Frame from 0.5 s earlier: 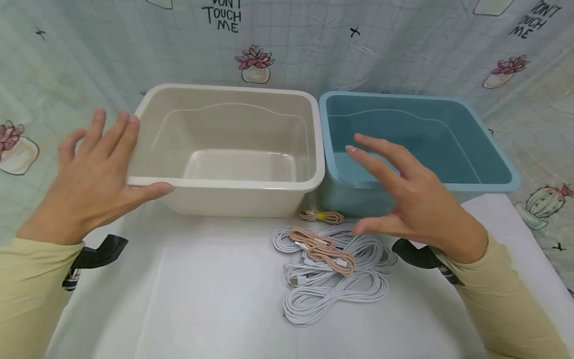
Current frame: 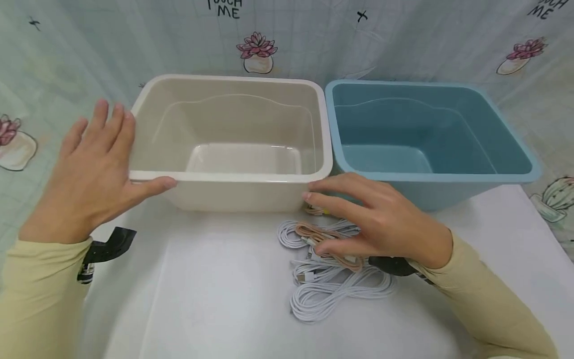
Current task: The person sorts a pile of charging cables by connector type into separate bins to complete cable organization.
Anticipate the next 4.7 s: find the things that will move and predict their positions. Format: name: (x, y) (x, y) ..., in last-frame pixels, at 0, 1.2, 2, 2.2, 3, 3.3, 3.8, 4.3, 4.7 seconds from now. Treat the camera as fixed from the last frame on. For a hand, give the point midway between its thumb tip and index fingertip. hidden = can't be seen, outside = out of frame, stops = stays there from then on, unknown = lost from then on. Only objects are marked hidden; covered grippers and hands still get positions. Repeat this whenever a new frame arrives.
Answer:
coiled peach cable with white plugs: (334, 255) (334, 255) (323, 248) (323, 247) (320, 244) (320, 244) (319, 242) (317, 240) (317, 235)
right hand: (310, 228) (303, 232) (308, 240) (307, 240) (309, 242) (314, 245) (321, 246) (314, 239) (311, 238)

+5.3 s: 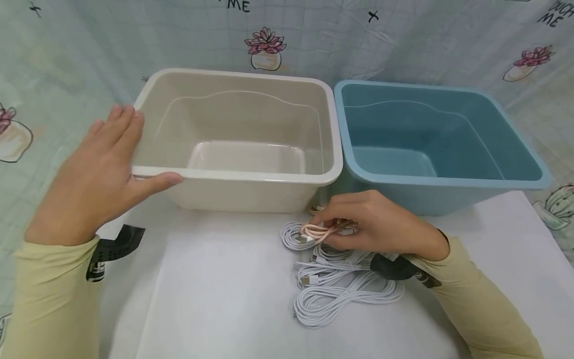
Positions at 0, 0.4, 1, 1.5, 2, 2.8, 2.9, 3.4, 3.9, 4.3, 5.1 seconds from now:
coiled peach cable with white plugs: (323, 231) (322, 225) (326, 202) (312, 176) (298, 144) (270, 98) (267, 96) (252, 86) (239, 88) (236, 96) (246, 122)
right hand: (319, 233) (316, 230) (319, 208) (303, 179) (286, 148) (262, 102) (260, 100) (245, 92) (234, 92) (231, 102) (243, 123)

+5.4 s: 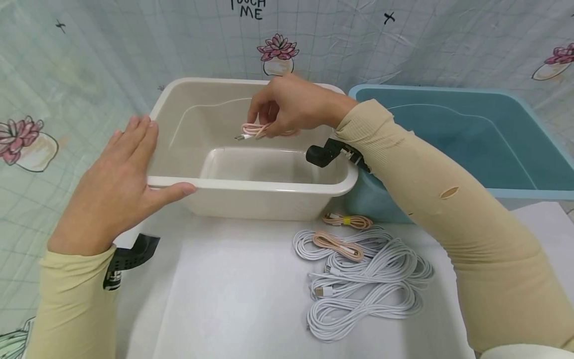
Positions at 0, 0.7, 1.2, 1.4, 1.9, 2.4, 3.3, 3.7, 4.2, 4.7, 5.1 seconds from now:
coiled peach cable with white plugs: (257, 130) (275, 176) stops
right hand: (256, 131) (255, 129) (256, 132) (257, 132) (268, 145) (288, 194) (312, 257) (317, 251) stops

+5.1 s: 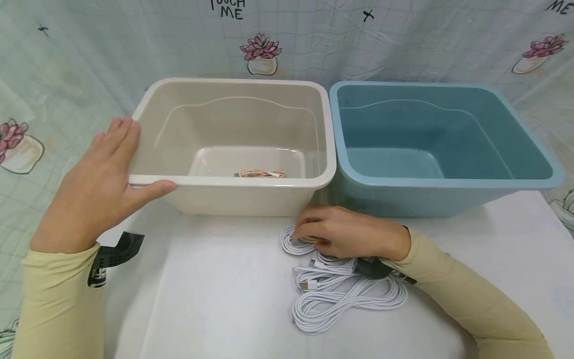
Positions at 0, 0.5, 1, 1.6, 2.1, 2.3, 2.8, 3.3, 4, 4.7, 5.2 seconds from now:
small coiled peach cable: (317, 240) (317, 240) hidden hidden hidden hidden (312, 241) (312, 237) (307, 235) (306, 236) (297, 231)

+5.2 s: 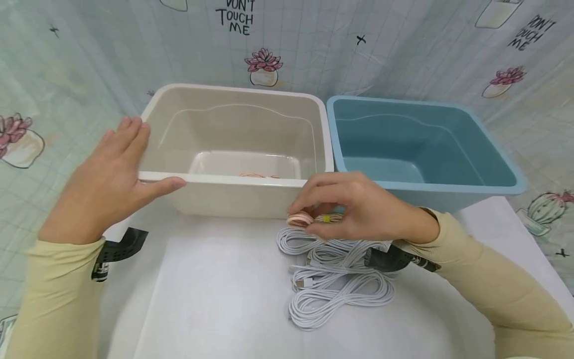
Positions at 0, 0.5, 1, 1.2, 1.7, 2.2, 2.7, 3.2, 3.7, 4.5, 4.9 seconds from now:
small coiled peach cable: (302, 219) (294, 199) (286, 156) (287, 141) (282, 121) (278, 111) (267, 105) (261, 108) (262, 120) (270, 155) (270, 155)
right hand: (297, 228) (287, 206) (279, 162) (277, 145) (265, 119) (261, 107) (249, 99) (242, 102) (247, 114) (252, 132) (247, 129)

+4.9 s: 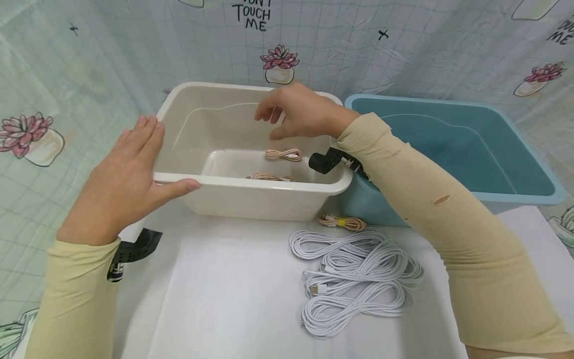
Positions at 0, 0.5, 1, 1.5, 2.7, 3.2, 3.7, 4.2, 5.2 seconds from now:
right hand: (262, 129) (259, 125) (265, 131) (276, 156) (328, 215) (329, 228) (322, 231) (322, 232) (326, 223)

